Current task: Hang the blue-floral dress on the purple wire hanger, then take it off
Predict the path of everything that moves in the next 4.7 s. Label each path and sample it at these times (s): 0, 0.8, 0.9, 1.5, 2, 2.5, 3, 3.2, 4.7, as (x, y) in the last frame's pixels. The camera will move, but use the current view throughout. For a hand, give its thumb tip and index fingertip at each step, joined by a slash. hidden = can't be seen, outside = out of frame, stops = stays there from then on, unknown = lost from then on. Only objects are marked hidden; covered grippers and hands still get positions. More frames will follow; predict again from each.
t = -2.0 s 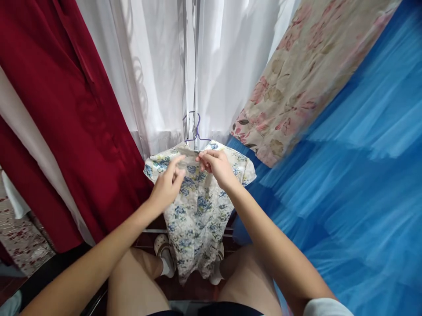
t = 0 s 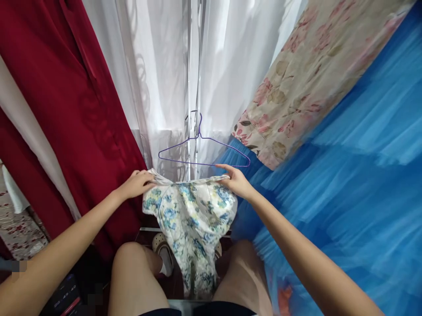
white dress with blue floral print: (194, 219) (187, 200) (186, 200) (179, 200) (188, 207) (204, 202) (199, 198) (191, 194) (180, 208)
purple wire hanger: (201, 145) (201, 145) (201, 145) (201, 145) (201, 145) (197, 142) (197, 142) (204, 131) (186, 147)
left hand: (157, 185)/(154, 185) (158, 166)/(155, 163) (156, 166)/(151, 164) (151, 167)/(148, 166) (179, 151)/(179, 149) (168, 152)/(168, 158) (152, 157)/(152, 161) (144, 144)/(145, 143) unknown
right hand: (217, 180)/(215, 167) (210, 175)/(207, 175) (208, 175)/(206, 175) (206, 175)/(208, 178) (231, 173)/(234, 157) unknown

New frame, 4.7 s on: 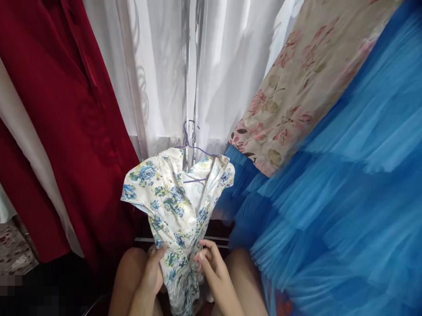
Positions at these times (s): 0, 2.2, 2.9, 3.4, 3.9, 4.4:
white dress with blue floral print: (177, 215) (176, 194) (205, 261) (190, 217) (181, 198) (189, 197)
right hand: (200, 252)/(197, 244) (180, 199)/(185, 205) (214, 205)/(214, 216) (204, 154)/(207, 160) (205, 159)/(203, 164) (228, 154)/(211, 164)

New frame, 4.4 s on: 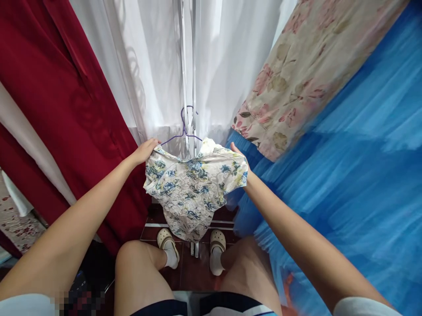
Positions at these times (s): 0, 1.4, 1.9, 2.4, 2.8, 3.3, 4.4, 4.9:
white dress with blue floral print: (191, 186) (201, 194) (199, 186) (140, 259) (155, 280) (188, 212) (187, 212) (181, 208)
purple wire hanger: (185, 139) (186, 135) (177, 124) (131, 190) (150, 218) (207, 134) (194, 136) (194, 136)
left hand: (157, 142)/(161, 142) (164, 144)/(164, 148) (157, 136)/(154, 145) (149, 168)/(157, 184) (186, 167)/(184, 195) (126, 157)/(151, 150) unknown
right hand: (230, 140)/(213, 152) (236, 140)/(232, 132) (228, 109)/(217, 109) (186, 307)/(138, 255) (197, 209)/(192, 180) (235, 156)/(237, 165) (229, 162)/(232, 148) (195, 195)/(197, 204)

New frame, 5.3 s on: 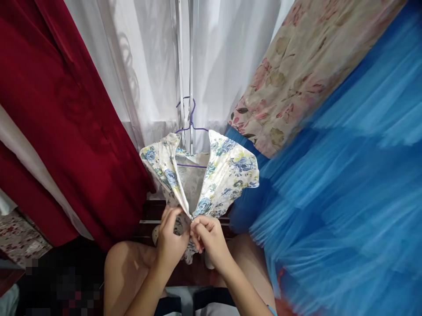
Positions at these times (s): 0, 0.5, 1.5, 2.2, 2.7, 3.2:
white dress with blue floral print: (201, 191) (196, 192) (190, 180) (209, 220) (212, 248) (196, 229)
left hand: (186, 222)/(182, 213) (195, 229)/(201, 224) (130, 144)/(134, 144) (211, 179)/(211, 180) (220, 234)/(224, 217) (156, 203)/(152, 205)
right hand: (194, 226)/(193, 235) (194, 154)/(193, 160) (189, 167)/(194, 175) (203, 211)/(208, 206) (208, 226)/(209, 224) (217, 204)/(215, 200)

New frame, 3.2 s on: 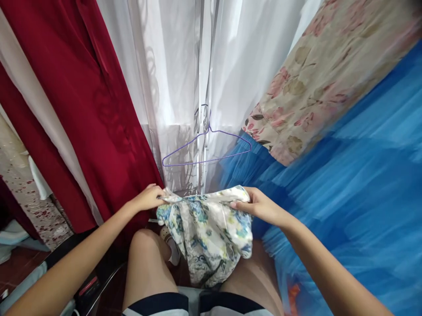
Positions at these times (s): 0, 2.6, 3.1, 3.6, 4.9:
white dress with blue floral print: (208, 230) hidden hidden (193, 194) (195, 199)
purple wire hanger: (208, 140) hidden hidden (195, 137) (195, 137)
right hand: (231, 207)/(229, 203) (252, 289)/(221, 229) (211, 268)/(197, 268) (208, 213)/(206, 216) (205, 157)/(204, 163)

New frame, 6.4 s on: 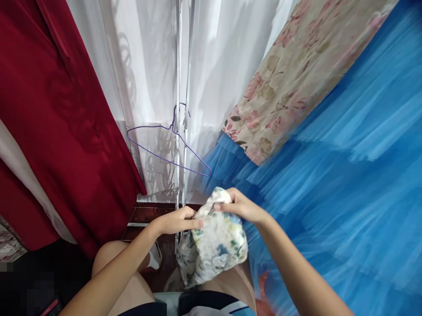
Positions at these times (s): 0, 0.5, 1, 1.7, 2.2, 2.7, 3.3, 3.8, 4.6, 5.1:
white dress with blue floral print: (214, 239) (178, 205) (171, 179) (176, 195) (107, 249) (171, 203) (176, 201) (170, 207) (185, 194) (180, 184)
purple wire hanger: (170, 140) (170, 140) (170, 140) (133, 123) (139, 169) (195, 124) (178, 138) stops
left hand: (203, 219)/(199, 228) (141, 183)/(134, 190) (138, 131)/(143, 130) (144, 129)/(148, 131) (195, 149)/(198, 147) unknown
right hand: (216, 204)/(214, 209) (194, 148)/(193, 147) unknown

